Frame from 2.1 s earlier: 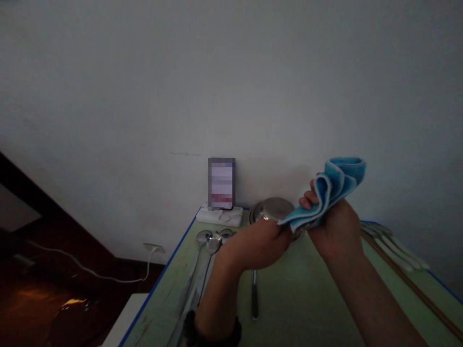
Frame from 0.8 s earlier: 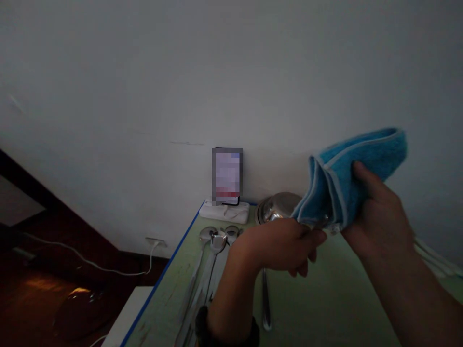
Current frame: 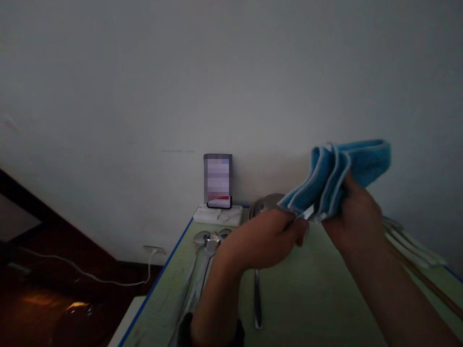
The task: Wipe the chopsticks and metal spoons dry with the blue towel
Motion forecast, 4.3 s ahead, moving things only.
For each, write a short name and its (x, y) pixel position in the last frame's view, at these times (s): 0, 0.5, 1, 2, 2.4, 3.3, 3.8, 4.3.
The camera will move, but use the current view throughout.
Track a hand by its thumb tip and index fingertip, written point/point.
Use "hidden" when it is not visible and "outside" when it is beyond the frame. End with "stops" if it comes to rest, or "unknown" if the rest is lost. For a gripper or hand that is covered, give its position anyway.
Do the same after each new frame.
blue towel: (338, 175) (333, 175) (370, 169) (359, 228) (370, 192) (390, 227) (441, 238) (424, 245)
long metal spoon: (308, 212) (317, 211) (335, 210) (309, 222) (340, 215) (351, 245) (369, 245) (382, 242)
left hand: (306, 224)/(298, 247) (321, 225)/(308, 251) (334, 229)/(311, 255) (310, 229)/(282, 247) (344, 232)/(308, 266) (365, 269)/(317, 289) (367, 275)/(314, 297) (369, 271)/(315, 289)
right hand: (346, 164)/(335, 164) (346, 162)/(333, 164) (416, 147)/(369, 150) (345, 217)/(346, 226) (382, 173)/(368, 196) outside/(379, 181) outside (446, 224)/(404, 190)

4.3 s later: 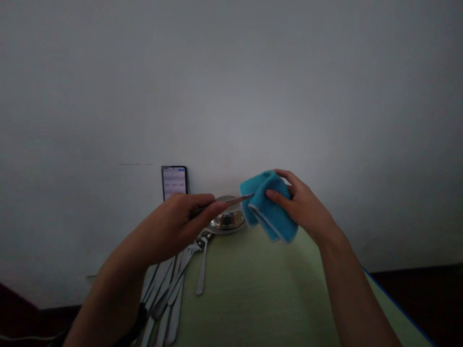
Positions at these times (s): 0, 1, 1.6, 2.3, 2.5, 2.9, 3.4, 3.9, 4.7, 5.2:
blue towel: (269, 204) (276, 252) (267, 268) (273, 220) (269, 194) (261, 184) (247, 193) (261, 184) (256, 200) (246, 225)
long metal spoon: (237, 200) (239, 227) (238, 218) (236, 209) (241, 202) (242, 206) (248, 199) (239, 209) (266, 203) (241, 193)
left hand: (224, 211)/(206, 230) (228, 228)/(217, 242) (250, 235)/(228, 256) (218, 208)/(199, 227) (235, 214)/(220, 230) (252, 215)/(237, 234) (243, 216)/(236, 228) (237, 221)/(217, 242) (225, 203)/(219, 209) (236, 198)/(235, 194)
right hand: (269, 191)/(266, 179) (265, 235)/(257, 230) (255, 249)/(251, 247) (267, 203)/(263, 204) (277, 178)/(270, 179) (277, 173)/(267, 176) (262, 182)/(253, 185) (278, 174)/(270, 175) (262, 183)/(257, 193) (243, 200)/(245, 211)

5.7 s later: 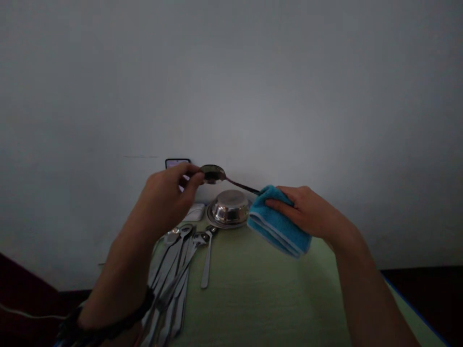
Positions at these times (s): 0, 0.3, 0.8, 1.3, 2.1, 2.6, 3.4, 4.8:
blue towel: (277, 222) (296, 233) (297, 243) (286, 245) (268, 240) (292, 233) (271, 249) (275, 179)
long metal spoon: (245, 187) (257, 206) (256, 216) (252, 216) (246, 210) (256, 203) (240, 212) (264, 208)
left hand: (206, 179)/(205, 180) (225, 205)/(218, 220) (232, 216)/(234, 222) (239, 216)/(236, 223) (242, 217)/(244, 223) (227, 190)/(226, 199) (218, 177)/(239, 204) (263, 227)/(256, 243)
right hand: (268, 203)/(268, 209) (278, 212)/(283, 221) (274, 220)/(279, 228) (266, 224)/(266, 227) (251, 222)/(249, 223) (277, 212)/(280, 222) (254, 229)/(254, 233) (288, 170)/(281, 170)

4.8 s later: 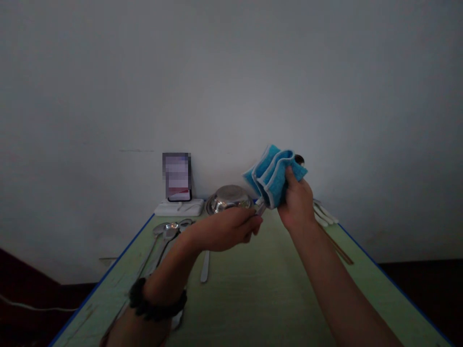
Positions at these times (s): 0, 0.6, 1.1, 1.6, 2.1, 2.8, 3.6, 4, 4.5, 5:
blue towel: (275, 173) (279, 211) (288, 240) (275, 235) (269, 241) (262, 240) (275, 243) (274, 228) (267, 217) (266, 231)
long metal spoon: (263, 202) (248, 198) (250, 214) (247, 213) (238, 209) (225, 203) (238, 219) (234, 207) (233, 198) (239, 204)
left hand: (263, 222)/(255, 238) (235, 198)/(216, 216) (240, 208)/(225, 226) (241, 212)/(237, 229) (244, 226)/(239, 243) (215, 195)/(202, 210) (228, 222)/(227, 227) (221, 210)/(214, 221) (222, 198)/(214, 209) (236, 208)/(224, 215)
right hand: (288, 164)/(280, 164) (275, 199)/(267, 195) (271, 222)/(267, 226) (258, 222)/(261, 226) (249, 226)/(246, 227) (243, 226)/(241, 225) (255, 233)/(251, 228) (259, 215)/(260, 213) (257, 195)/(260, 200) (250, 217)/(248, 216)

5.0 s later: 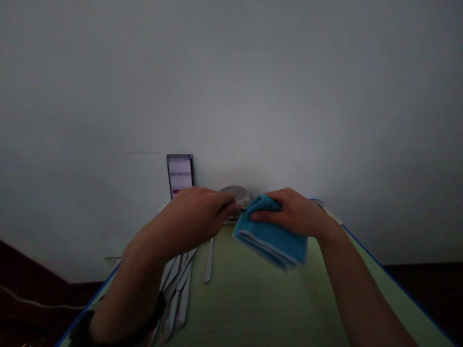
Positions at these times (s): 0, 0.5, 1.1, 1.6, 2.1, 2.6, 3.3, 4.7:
blue towel: (269, 232) (263, 208) (269, 205) (278, 181) (275, 226) (263, 232) (275, 214) (270, 210)
long metal spoon: (242, 205) (237, 195) (241, 194) (254, 188) (243, 207) (244, 207) (244, 203) (234, 198)
left hand: (239, 209)/(227, 216) (229, 195)/(221, 203) (230, 195)/(224, 202) (246, 192)/(238, 201) (233, 208)/(226, 217) (238, 214)/(228, 221) (233, 200)/(227, 218) (241, 205)/(219, 213)
right hand: (253, 218)/(251, 217) (257, 193)/(255, 191) (262, 193)/(260, 190) (284, 170)/(278, 187) (263, 216)/(257, 209) (245, 223)/(246, 220) (273, 209)/(262, 197) (262, 189)/(264, 194)

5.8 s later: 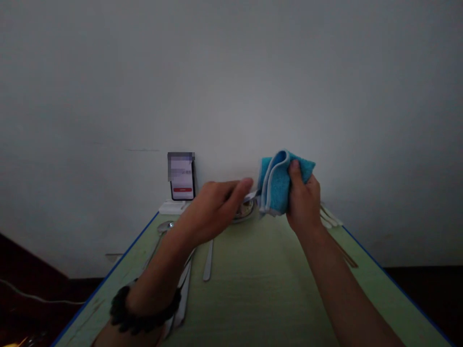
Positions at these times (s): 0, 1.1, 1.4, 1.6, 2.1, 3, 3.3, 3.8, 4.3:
blue towel: (281, 181) (285, 231) (272, 217) (261, 206) (254, 195) (276, 183) (271, 188) (286, 192) (261, 193)
long metal spoon: (253, 195) (236, 205) (239, 200) (231, 197) (255, 182) (248, 191) (252, 192) (251, 194) (240, 202)
left hand: (250, 185)/(246, 209) (223, 203)/(212, 213) (230, 205)/(221, 215) (229, 202)/(223, 215) (247, 190)/(243, 205) (245, 198)/(237, 215) (246, 196)/(235, 217) (249, 199)/(235, 220) (245, 204)/(237, 220)
right hand: (295, 163)/(284, 173) (272, 219)/(262, 204) (259, 197)/(263, 202) (264, 178)/(265, 193) (262, 179)/(252, 182) (305, 169)/(283, 164) (287, 176)/(273, 175) (290, 170)/(277, 173) (268, 175)/(262, 178)

